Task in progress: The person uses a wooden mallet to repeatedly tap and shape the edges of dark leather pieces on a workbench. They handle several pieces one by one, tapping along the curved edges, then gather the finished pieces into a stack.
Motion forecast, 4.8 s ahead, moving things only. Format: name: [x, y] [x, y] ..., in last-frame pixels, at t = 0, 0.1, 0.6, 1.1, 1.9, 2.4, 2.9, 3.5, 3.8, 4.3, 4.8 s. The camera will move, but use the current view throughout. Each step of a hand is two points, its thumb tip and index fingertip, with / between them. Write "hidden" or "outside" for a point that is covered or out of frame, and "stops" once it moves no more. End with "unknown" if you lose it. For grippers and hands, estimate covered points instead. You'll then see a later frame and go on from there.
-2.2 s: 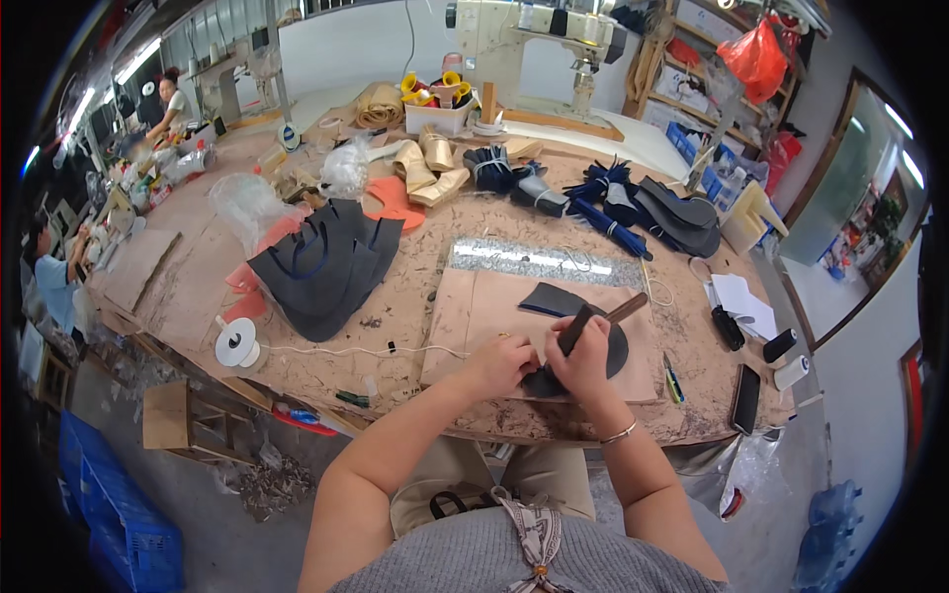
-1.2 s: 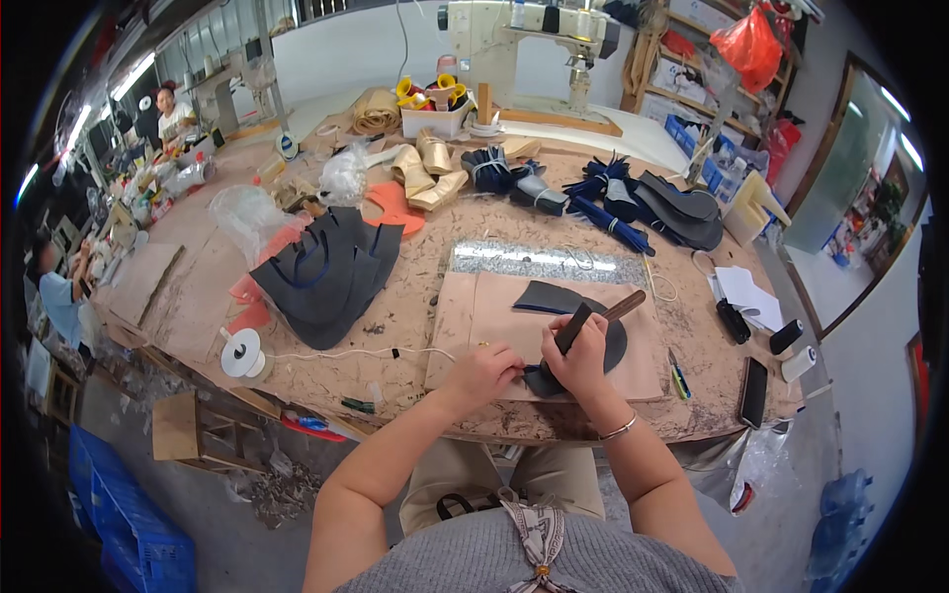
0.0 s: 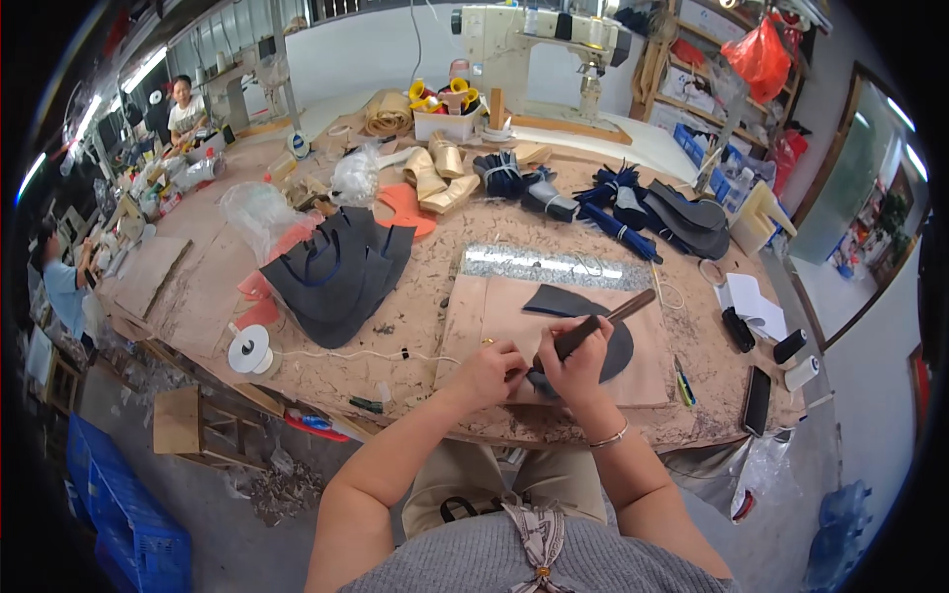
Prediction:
wooden-handled hammer: [601, 322] [587, 326] [583, 324] [583, 326] [599, 326] [671, 316] [663, 315] stops
blue and yellow thread snips: [685, 384] [685, 384] [685, 384] [685, 384] [685, 384] [685, 384] [685, 384] [685, 375] [687, 391] [699, 388] [519, 366]
thin white cord: [377, 354] [379, 354] [374, 356] [375, 354] [380, 355] [385, 353] [363, 379] [378, 351] stops
left hand: [520, 374]/[522, 370] [519, 375]/[519, 371] [512, 378]/[509, 374] [510, 372]/[508, 369] [513, 369]/[510, 367] [505, 366]/[505, 362] stops
right hand: [540, 334]/[549, 334] [537, 336]/[545, 336] [531, 336]/[539, 335] [531, 335]/[540, 333] [538, 332]/[547, 331] [615, 280]/[631, 284] [675, 381]/[679, 374] [691, 387]/[693, 376] [690, 394]/[691, 382] [702, 390]/[706, 378] [522, 377]/[525, 366]

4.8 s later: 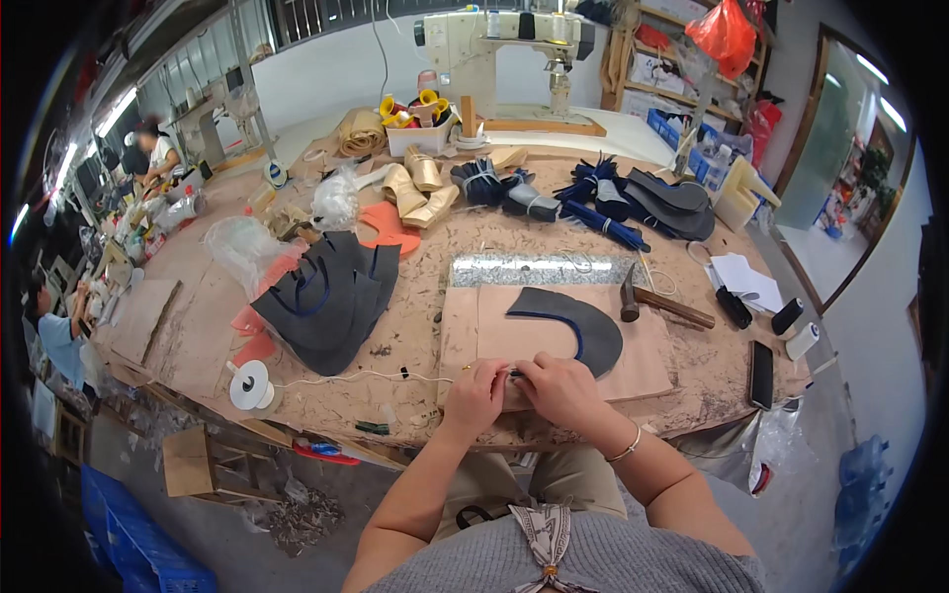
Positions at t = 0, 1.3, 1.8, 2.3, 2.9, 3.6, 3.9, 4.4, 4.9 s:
U-shaped dark leather piece: [599, 335] [561, 289] hidden hidden hidden hidden hidden hidden hidden
blue and yellow thread snips: [517, 374] [648, 354] [633, 359] [633, 357] [635, 360] stops
stack of dark leather pieces: [328, 299] [328, 299] [328, 299] [331, 296] [349, 290] [344, 290] [315, 284] [323, 263] [372, 232]
thin white cord: [374, 374] [338, 380] stops
left hand: [503, 374]/[503, 365] [544, 294]/[548, 286] [290, 328]/[275, 311] [350, 307]/[296, 318] [324, 292]/[281, 312] [349, 306]/[327, 319] [383, 290]/[359, 274] [321, 292]/[306, 304] [402, 232]/[379, 213]
right hand: [522, 382]/[524, 371] [638, 354]/[648, 337] [632, 360]/[638, 350] [636, 357]/[640, 350] [634, 358]/[638, 352] [408, 305]/[407, 276] [342, 281]/[362, 238] [345, 252]/[366, 234] [414, 228]/[411, 217]

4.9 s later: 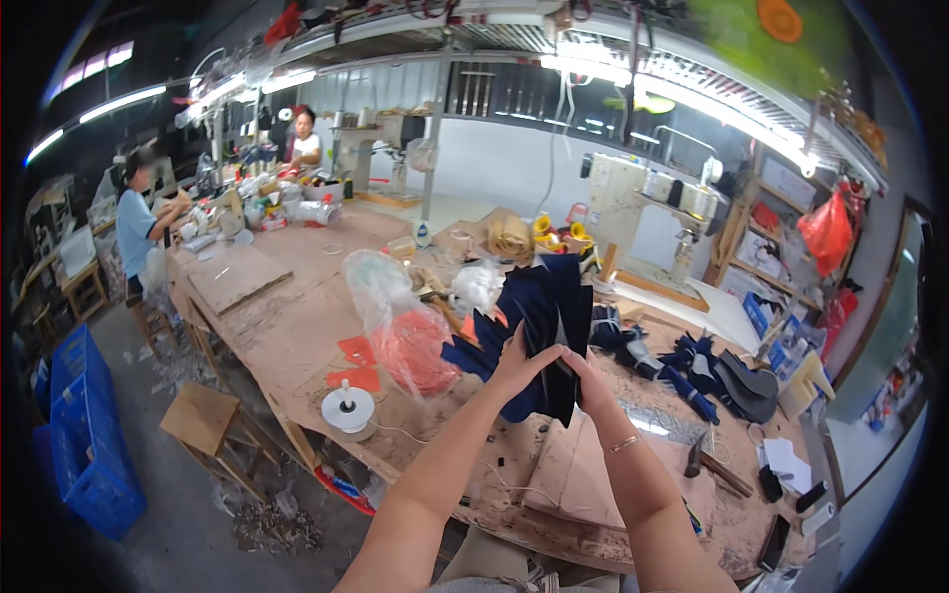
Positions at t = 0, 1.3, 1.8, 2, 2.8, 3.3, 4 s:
stack of dark leather pieces: [534, 338] [615, 417] [607, 416] [607, 415] [618, 415] [616, 421] [613, 422]
right hand: [564, 349]/[557, 338] [594, 440]/[623, 387] [585, 460]/[629, 419] [591, 453]/[629, 424] [627, 411]/[646, 380] [650, 396]/[666, 378] [611, 442]/[642, 403]

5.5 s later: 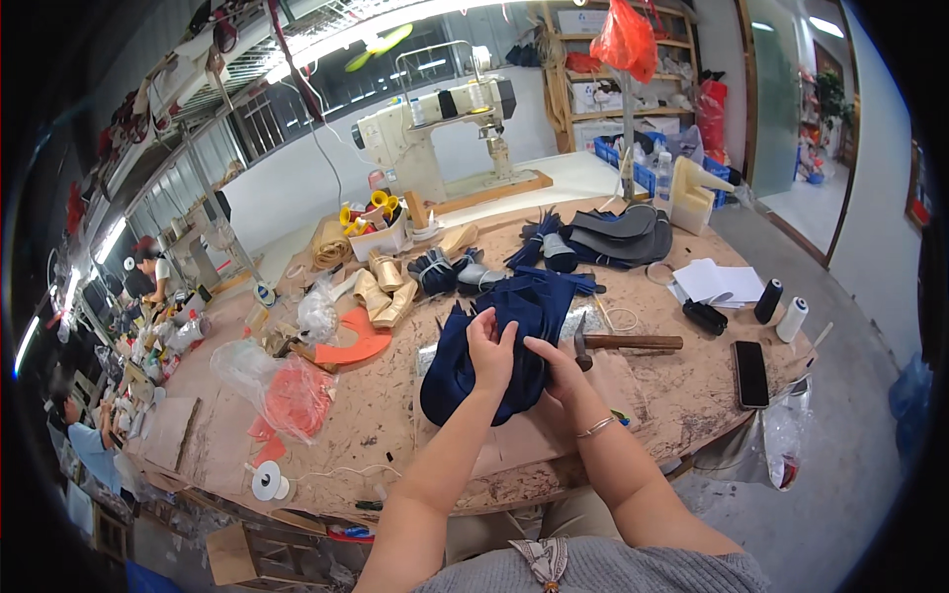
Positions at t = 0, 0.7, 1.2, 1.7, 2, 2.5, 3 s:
wooden-handled hammer: [618, 342] [618, 342] [618, 342] [618, 342] [618, 342] [620, 336] [641, 329]
stack of dark leather pieces: [498, 347] [511, 343] [515, 343] [475, 354] [444, 362] [456, 317] [462, 315]
left hand: [514, 324]/[494, 309] [484, 412]/[490, 381] [462, 347]/[466, 341] [499, 393]/[470, 365] [443, 389]/[437, 370] [441, 347]/[444, 325] [449, 348]/[454, 325]
right hand: [530, 341]/[526, 327] [537, 343]/[539, 330] [535, 344]/[536, 328] [517, 377]/[481, 339] [493, 406]/[489, 360] [615, 342]/[625, 333] [625, 342]/[642, 319]

